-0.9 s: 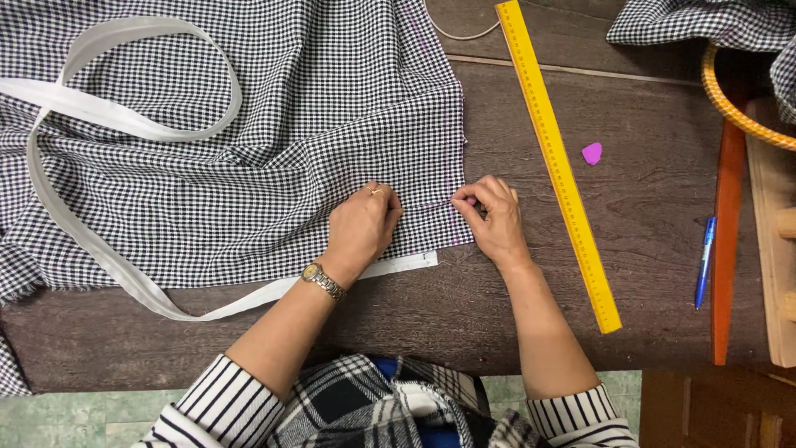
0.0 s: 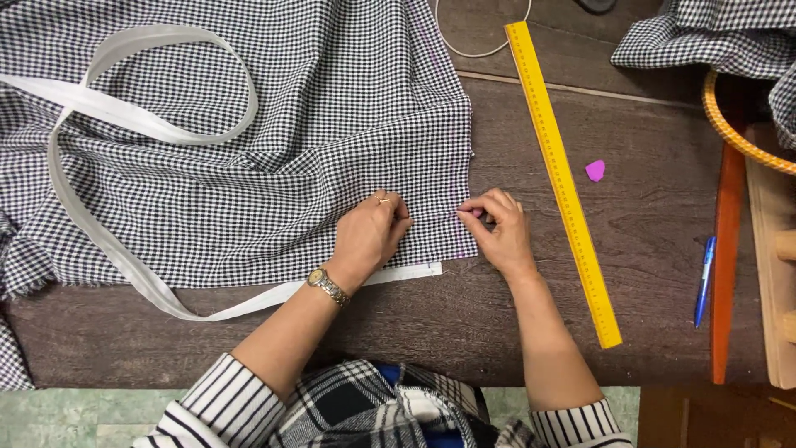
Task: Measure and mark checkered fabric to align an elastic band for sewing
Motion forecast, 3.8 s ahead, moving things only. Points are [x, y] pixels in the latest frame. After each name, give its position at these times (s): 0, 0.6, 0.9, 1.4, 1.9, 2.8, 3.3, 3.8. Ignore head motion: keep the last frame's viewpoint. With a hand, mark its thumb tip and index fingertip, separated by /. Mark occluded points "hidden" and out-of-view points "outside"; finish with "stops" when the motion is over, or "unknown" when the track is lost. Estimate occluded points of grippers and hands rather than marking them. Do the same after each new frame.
white elastic band: [70, 202] [70, 202] [32, 193] [65, 238] [62, 244] outside outside outside
left hand: [408, 225]/[403, 218] [149, 208]/[132, 199] [158, 203]/[131, 200] [128, 276]/[92, 274] [105, 283]/[99, 279] outside [174, 297]/[168, 275] [216, 300]/[227, 283]
right hand: [460, 213]/[461, 206] [425, 247]/[420, 224] [388, 253]/[390, 213] [387, 252]/[391, 211] [386, 253]/[389, 211] [387, 252]/[392, 208] [386, 253]/[391, 211] [424, 259]/[420, 242]

